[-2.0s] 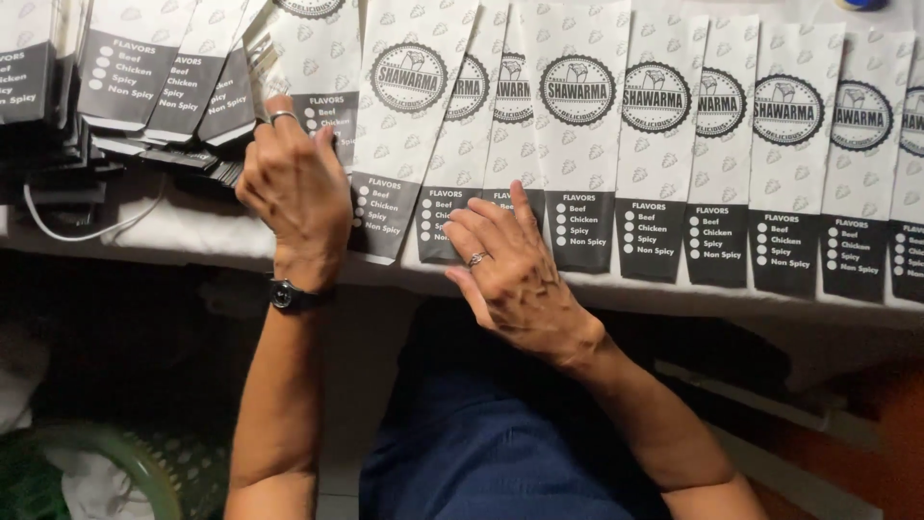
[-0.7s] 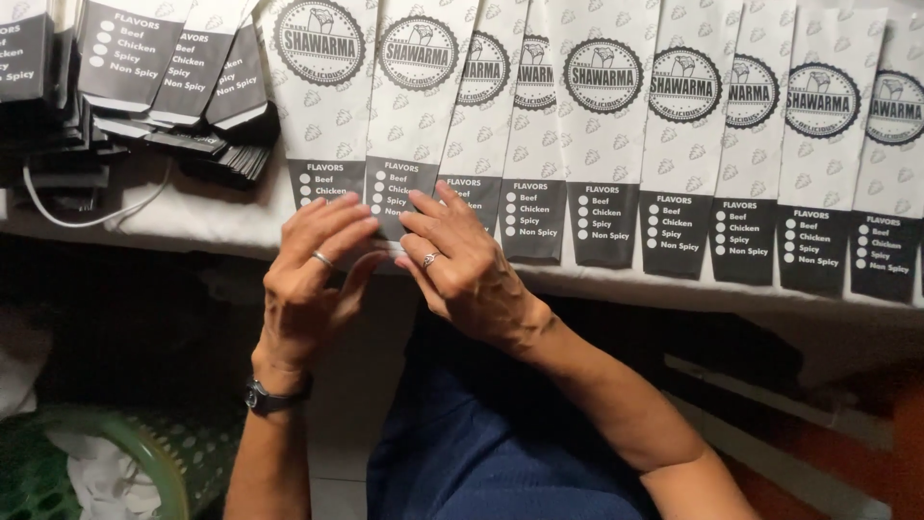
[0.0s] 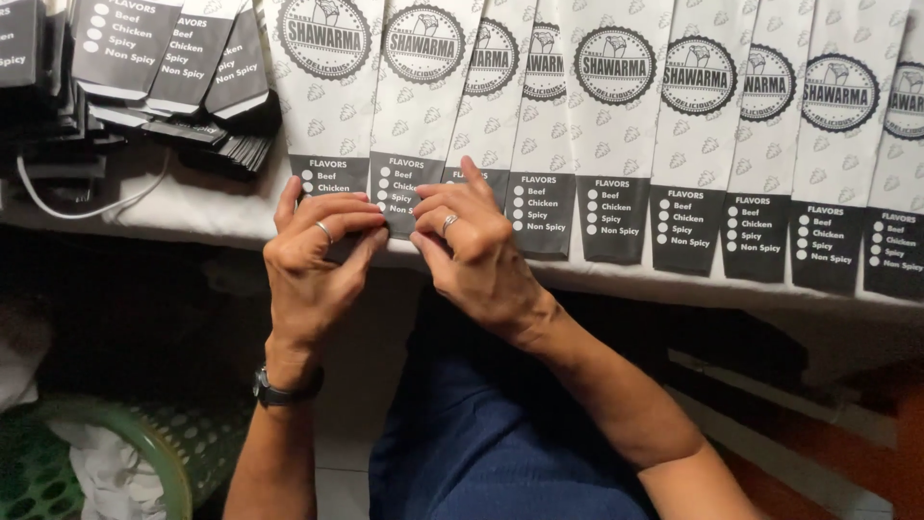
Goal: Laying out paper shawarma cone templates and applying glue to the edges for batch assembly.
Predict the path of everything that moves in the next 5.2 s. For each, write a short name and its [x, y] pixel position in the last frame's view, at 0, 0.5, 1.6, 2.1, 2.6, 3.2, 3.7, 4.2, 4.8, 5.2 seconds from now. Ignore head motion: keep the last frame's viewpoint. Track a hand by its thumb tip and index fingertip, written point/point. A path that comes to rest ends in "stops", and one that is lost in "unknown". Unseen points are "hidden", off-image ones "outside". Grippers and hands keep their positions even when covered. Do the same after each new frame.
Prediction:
printed paper shawarma wrapper: [326, 98] [326, 98] [329, 101] [313, 100] [319, 99] [347, 82] [385, 69] hidden hidden hidden
left hand: [386, 227]/[379, 224] [358, 249]/[329, 222] [312, 243]/[309, 230] [313, 232]/[308, 229] [309, 214]/[297, 211] [298, 210]/[313, 204] [396, 214]/[417, 228] [904, 212]/outside outside outside
right hand: [407, 228]/[424, 232] [417, 229]/[414, 225] [320, 242]/[334, 236] [327, 233]/[344, 240] [341, 226]/[348, 225] [348, 230]/[337, 219] outside outside outside outside

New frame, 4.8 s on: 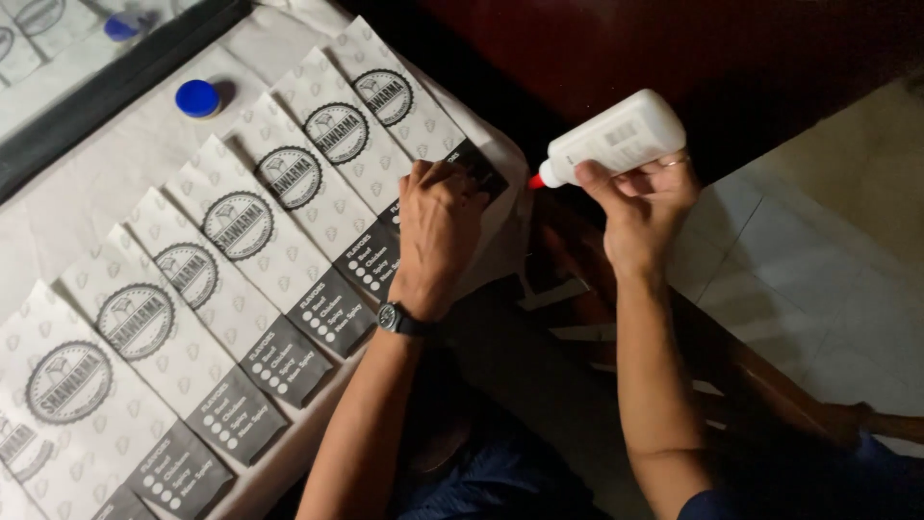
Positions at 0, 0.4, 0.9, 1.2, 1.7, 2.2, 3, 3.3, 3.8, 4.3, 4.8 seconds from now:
white glue bottle with red tip: [614, 140] [554, 156] [557, 157] [594, 146] [545, 170] [552, 164] [519, 190] [490, 212] [516, 196] [525, 187] [532, 182]
left hand: [483, 201]/[470, 193] [491, 225]/[472, 198] [495, 226]/[475, 197] [491, 208]/[474, 198] [468, 210]/[471, 197] [456, 204]/[469, 198] [446, 258]/[430, 236] [442, 254]/[432, 235] [442, 253]/[435, 235] [415, 243]/[433, 235] [409, 241]/[430, 236]
right hand: [574, 162]/[630, 136] [521, 184]/[560, 153] [517, 181]/[556, 146] [559, 163]/[608, 132] [510, 195]/[547, 163] [515, 186]/[557, 154] [498, 213]/[525, 184] [472, 236]/[497, 202] [497, 220]/[522, 191] [510, 204]/[533, 180] [516, 195]/[543, 171]

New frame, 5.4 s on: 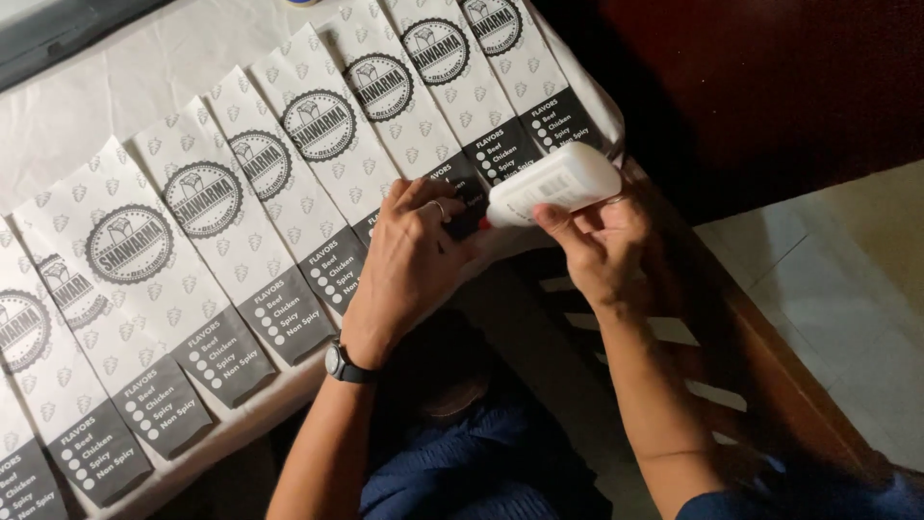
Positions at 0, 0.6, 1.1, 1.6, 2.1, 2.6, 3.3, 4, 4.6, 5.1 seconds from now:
white glue bottle with red tip: [556, 183] [575, 182] [579, 171] [513, 203] [494, 218] [472, 231] [482, 232] [456, 233] [454, 234] [407, 259]
left hand: [492, 242]/[464, 219] [468, 230]/[458, 213] [439, 220]/[466, 209] [420, 279]/[407, 251] [424, 281]/[409, 247] [399, 273]/[411, 252] [352, 298]/[346, 295] [359, 309]/[344, 295] [324, 302]/[342, 297] [301, 354]/[287, 335]
right hand: [527, 207]/[557, 170] [553, 197]/[589, 158] [559, 185]/[591, 160] [494, 227]/[524, 187] [474, 246]/[491, 217] [451, 264]/[473, 226] [465, 252]/[500, 206] [449, 269]/[463, 237] [442, 264]/[460, 235] [403, 297]/[424, 246]

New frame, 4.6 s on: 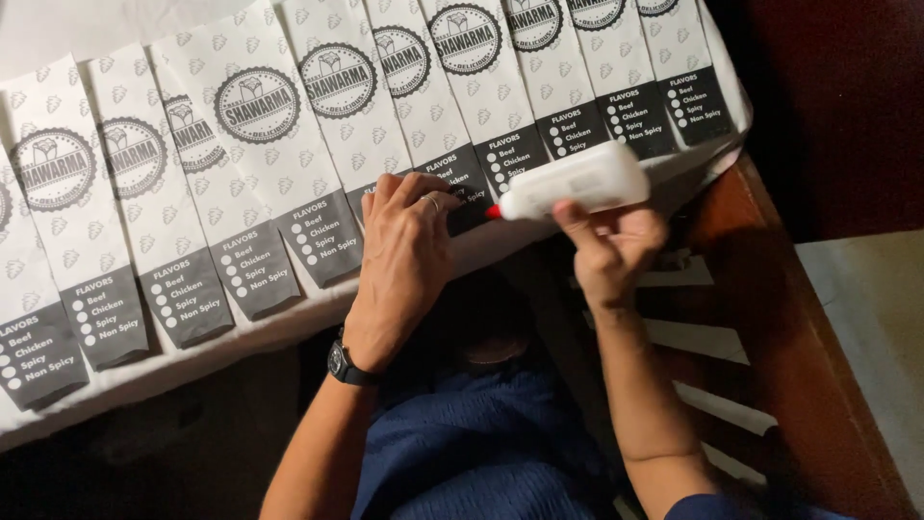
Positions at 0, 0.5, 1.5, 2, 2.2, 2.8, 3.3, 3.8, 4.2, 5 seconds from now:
white glue bottle with red tip: [576, 182] [518, 197] [461, 224] [548, 194] [466, 213] [431, 216] [392, 238] [462, 209] [335, 252] [333, 259]
left hand: [440, 214]/[457, 213] [406, 257]/[399, 236] [381, 236]/[397, 237] [361, 238]/[376, 231] [340, 282]/[330, 270] [342, 287]/[328, 273] [304, 258]/[325, 263] [262, 278]/[265, 276] [261, 332]/[245, 298] [239, 295]/[250, 299]
right hand: [555, 209]/[580, 185] [502, 234]/[541, 187] [451, 251]/[478, 209] [527, 219]/[570, 180] [449, 244]/[478, 199] [412, 244]/[436, 200] [394, 267]/[420, 218] [449, 236]/[485, 188] [336, 295]/[348, 246] [333, 296]/[358, 241]

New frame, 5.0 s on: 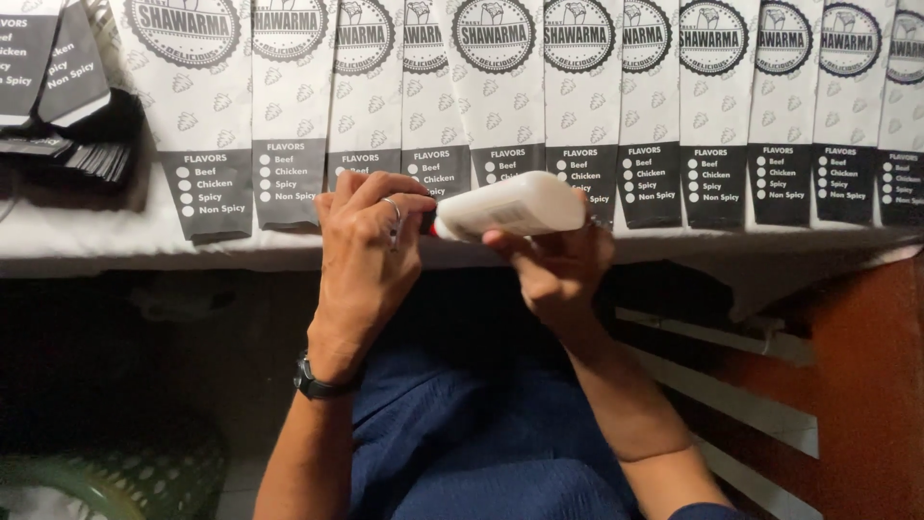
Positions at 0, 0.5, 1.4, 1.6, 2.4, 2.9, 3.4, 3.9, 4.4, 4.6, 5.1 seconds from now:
white glue bottle with red tip: [513, 207] [575, 196] [493, 190] [465, 198] [453, 188] [296, 188] [378, 185] [356, 188] [352, 177] [290, 186] [251, 187]
left hand: [421, 208]/[434, 216] [356, 207]/[370, 200] [362, 230]/[356, 215] [360, 226]/[357, 215] [276, 221]/[272, 217] [277, 253]/[266, 227] [278, 222]/[271, 214] [242, 220]/[268, 217] [196, 221]/[186, 212] [203, 239]/[182, 213] [205, 250]/[183, 210]
right hand: [492, 241]/[550, 198] [552, 220]/[604, 180] [477, 225]/[516, 188] [439, 224]/[478, 201] [453, 228]/[488, 195] [296, 226]/[320, 185] [368, 220]/[399, 184] [342, 215]/[371, 187] [343, 216]/[355, 190] [293, 223]/[315, 188] [248, 223]/[266, 193]

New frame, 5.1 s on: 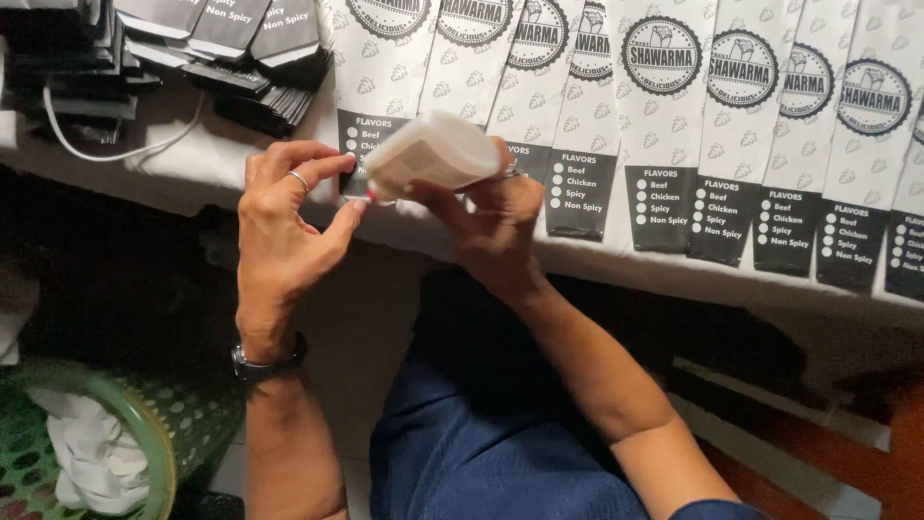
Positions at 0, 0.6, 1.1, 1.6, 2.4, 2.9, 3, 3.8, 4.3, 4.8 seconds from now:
white glue bottle with red tip: [432, 156] [418, 156] [486, 152] [602, 152] [432, 154] [467, 161] [467, 162] outside outside outside
left hand: [356, 206]/[353, 165] [335, 177]/[350, 164] [315, 178]/[353, 162] [344, 190]/[351, 159] [353, 183]/[357, 158] [346, 184]/[357, 159] [344, 183]/[356, 157] [379, 169]/[367, 134] [740, 206]/[765, 182] outside
right hand: [419, 189]/[444, 164] [412, 192]/[439, 160] [465, 184]/[501, 162] [605, 175]/[620, 144] [426, 188]/[456, 164] [447, 191]/[481, 165] [447, 192]/[480, 167] outside outside outside

